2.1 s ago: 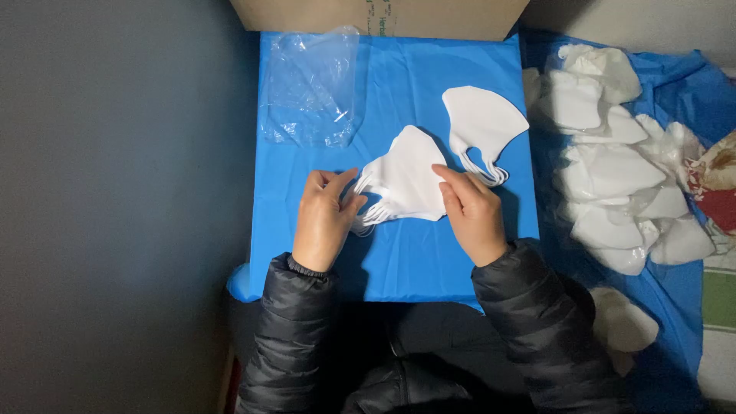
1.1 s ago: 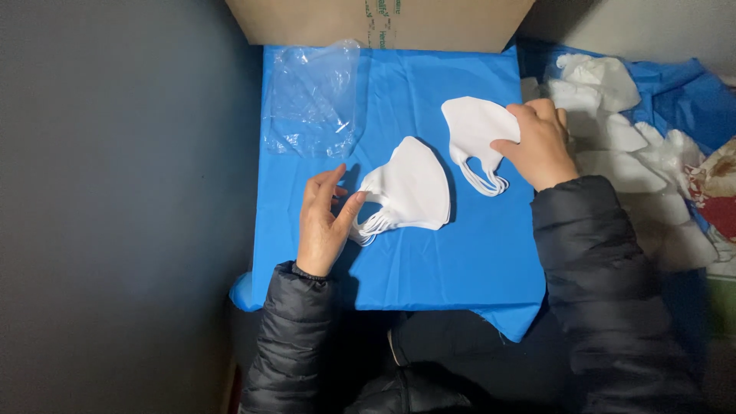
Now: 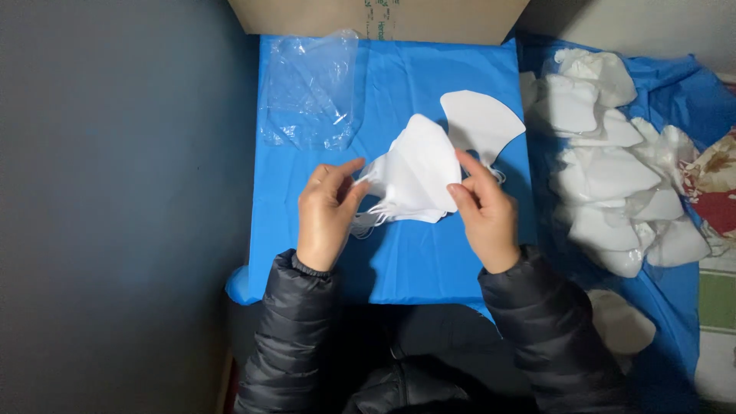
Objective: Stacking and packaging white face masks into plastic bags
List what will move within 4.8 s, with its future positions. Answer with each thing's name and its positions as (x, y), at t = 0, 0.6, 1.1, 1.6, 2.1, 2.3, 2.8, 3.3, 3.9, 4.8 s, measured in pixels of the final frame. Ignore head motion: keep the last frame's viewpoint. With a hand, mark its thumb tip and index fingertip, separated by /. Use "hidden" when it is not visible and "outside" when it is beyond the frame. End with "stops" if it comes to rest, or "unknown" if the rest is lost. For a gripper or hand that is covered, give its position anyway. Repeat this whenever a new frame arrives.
white face mask: (419, 168) (406, 177) (409, 176) (409, 176) hidden hidden hidden hidden hidden hidden
white face mask: (482, 123) (482, 123) (482, 123) (479, 118) (440, 153) (425, 160) (412, 173) stops
left hand: (364, 186)/(359, 161) (351, 193)/(355, 177) (362, 183)/(347, 164) (356, 179)/(343, 164) (400, 204)/(354, 133) (375, 187)/(363, 144) (361, 186)/(362, 161) (354, 196)/(359, 170) (366, 184)/(347, 159) (376, 186)/(352, 136)
right hand: (454, 186)/(459, 156) (441, 191)/(429, 176) (501, 131)/(517, 99) (497, 135)/(514, 108) (490, 165)/(493, 154) (468, 181)/(473, 152) (444, 190)/(443, 165) (441, 194)/(433, 176) (497, 137)/(517, 93) (526, 147)/(520, 128)

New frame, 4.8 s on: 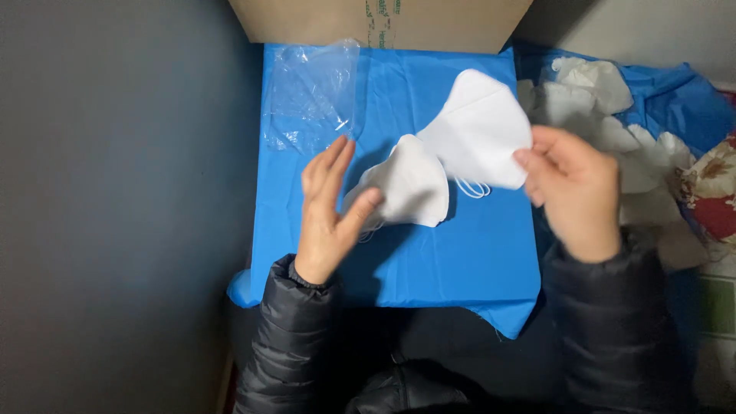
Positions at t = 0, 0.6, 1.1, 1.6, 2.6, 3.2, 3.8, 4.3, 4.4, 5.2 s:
stack of white face masks: (407, 189) (407, 189) (407, 189) (407, 189) (407, 189) (407, 189) (411, 187) (411, 215) (409, 214) (406, 224)
white face mask: (480, 132) (412, 179) (406, 184) (407, 184) hidden hidden hidden hidden hidden hidden
white face mask: hidden (478, 135) (478, 135) (476, 135) (428, 158) (410, 182) hidden hidden hidden hidden
left hand: (376, 193)/(352, 145) (362, 195)/(362, 170) (353, 202)/(357, 178) (365, 193)/(346, 168) (381, 179)/(370, 140) (359, 190)/(350, 170) (420, 184)/(391, 164) (409, 246)/(395, 195) (413, 246)/(396, 197) (408, 238)/(391, 216)
right hand: (522, 155)/(515, 137) (446, 198)/(447, 167) (441, 201)/(426, 184) (493, 147)/(509, 112) (473, 172)/(479, 132) (442, 192)/(447, 165) (425, 205)/(452, 161) (428, 236)/(447, 186) (420, 236)/(435, 189) (412, 252)/(434, 189)

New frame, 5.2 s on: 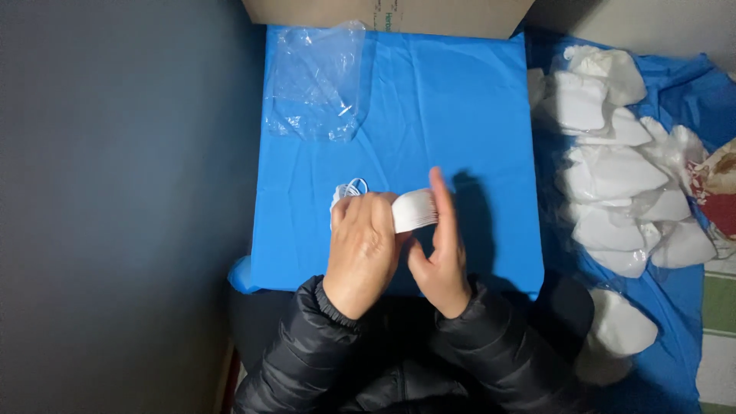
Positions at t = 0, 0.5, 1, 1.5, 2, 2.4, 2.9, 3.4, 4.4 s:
stack of white face masks: (408, 210) (404, 206) (399, 213) (400, 217) (398, 212) (395, 216) (389, 214) (388, 206) (393, 199)
clear plastic bag: (315, 83) (315, 83) (315, 83) (315, 83) (315, 83) (322, 81) (402, 120) (400, 114) (404, 124)
left hand: (410, 225)/(393, 201) (408, 228)/(388, 197) (407, 231)/(386, 202) (359, 259)/(362, 196) (365, 239)/(345, 193) (282, 104)/(295, 79) (376, 154)/(380, 152) (377, 157)/(382, 154) (388, 186)/(371, 167)
right hand: (414, 239)/(438, 176) (415, 237)/(438, 175) (419, 233)/(431, 185) (427, 224)/(443, 165) (428, 214)/(442, 169) (426, 212)/(438, 168) (413, 206)/(405, 176) (410, 195)/(395, 178) (420, 186)/(410, 167)

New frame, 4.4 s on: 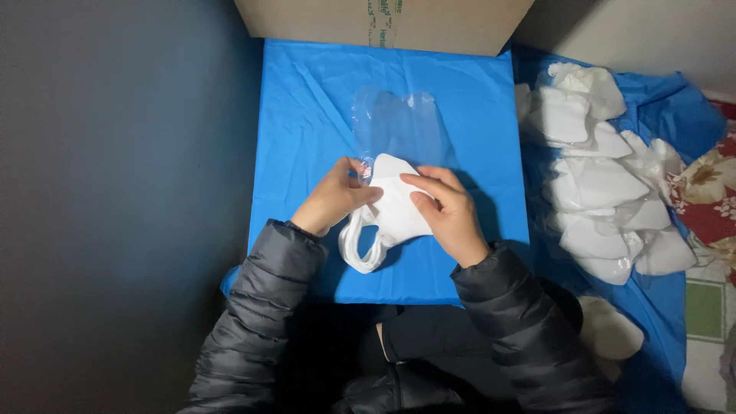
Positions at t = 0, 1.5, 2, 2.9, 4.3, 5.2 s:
stack of white face masks: (392, 205) (378, 131) (381, 134) (385, 139) (390, 142) (391, 144)
clear plastic bag: (398, 136) (378, 145) (379, 146) (385, 148) (391, 151) (391, 153)
left hand: (383, 196)/(366, 177) (363, 198)/(356, 150) (346, 203)/(333, 156) (378, 204)/(349, 165) (363, 175)/(357, 179) (365, 189)/(352, 190)
right hand: (414, 196)/(404, 177) (377, 149)/(348, 121) (399, 170)/(374, 134) (398, 190)/(393, 148) (415, 219)/(396, 193) (430, 200)/(415, 196)

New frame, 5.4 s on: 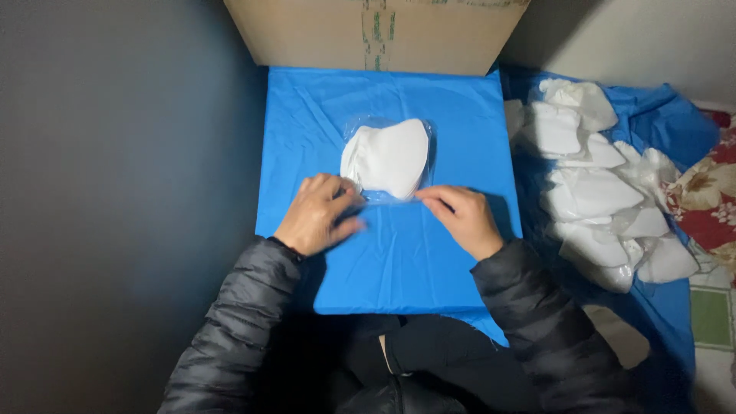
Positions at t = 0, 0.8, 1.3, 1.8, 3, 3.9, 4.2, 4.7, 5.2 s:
stack of white face masks: (386, 158) (387, 155) (387, 185) (602, 264) (592, 202) (592, 213) (641, 211) (623, 211) (623, 211)
clear plastic bag: (388, 162) (387, 157) (387, 187) (602, 264) (592, 202) (594, 214) (641, 211) (623, 211) (623, 211)
stack of white face masks: (591, 193) (591, 193) (591, 193) (591, 193) (591, 193) (591, 193) (591, 193) (564, 207) (644, 168)
clear plastic bag: (588, 193) (588, 193) (588, 193) (588, 193) (588, 193) (588, 193) (588, 193) (561, 207) (652, 159)
left hand: (368, 223)/(356, 205) (360, 180)/(337, 157) (377, 210)/(376, 191) (427, 285)/(417, 233) (345, 255)/(348, 240) (344, 253)/(350, 240) (347, 255)/(351, 241) (348, 253)/(354, 239) (378, 251)/(368, 207)
right hand: (423, 199)/(415, 195) (423, 184)/(424, 187) (437, 189)/(449, 159) (608, 295)/(632, 265) (603, 210)/(622, 219) (593, 220)/(638, 189) (572, 216)/(620, 187) (552, 225)/(585, 210) (626, 202)/(672, 163)

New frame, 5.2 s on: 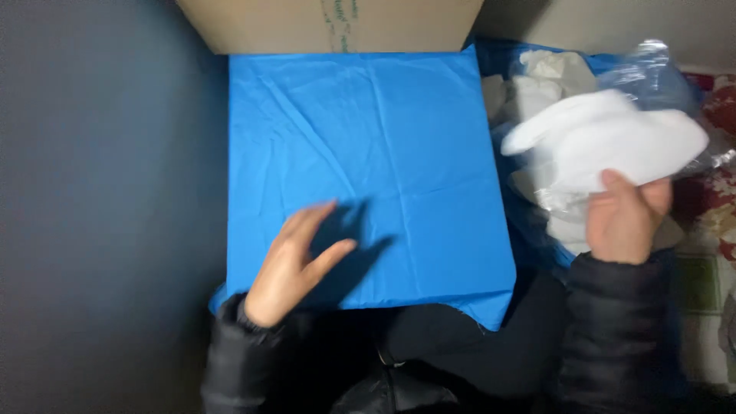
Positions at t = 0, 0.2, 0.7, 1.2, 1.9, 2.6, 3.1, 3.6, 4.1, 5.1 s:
stack of white face masks: (604, 144) (439, 186) (362, 190) (412, 162) (437, 140) stops
clear plastic bag: (615, 132) (441, 183) (368, 118) (283, 104) (285, 109) stops
white face mask: hidden hidden hidden hidden hidden (445, 133) (444, 133) (443, 132) (442, 134) (436, 153)
left hand: (349, 249)/(337, 203) (390, 208)/(365, 138) (314, 109)/(312, 109) (251, 63)/(196, 44) (349, 251)/(352, 221) (350, 258)/(354, 243) (352, 260)/(356, 243) (352, 259)/(356, 244) (352, 259)/(356, 244) (338, 247)/(334, 218)
right hand: (603, 177)/(647, 133) (468, 202)/(469, 169) (379, 210)/(389, 161) (453, 157)/(454, 125) (465, 134)/(481, 113) (465, 134)/(484, 116) (465, 133)/(481, 122) (463, 135)/(482, 114) (464, 133)/(481, 107) (470, 157)/(468, 154)

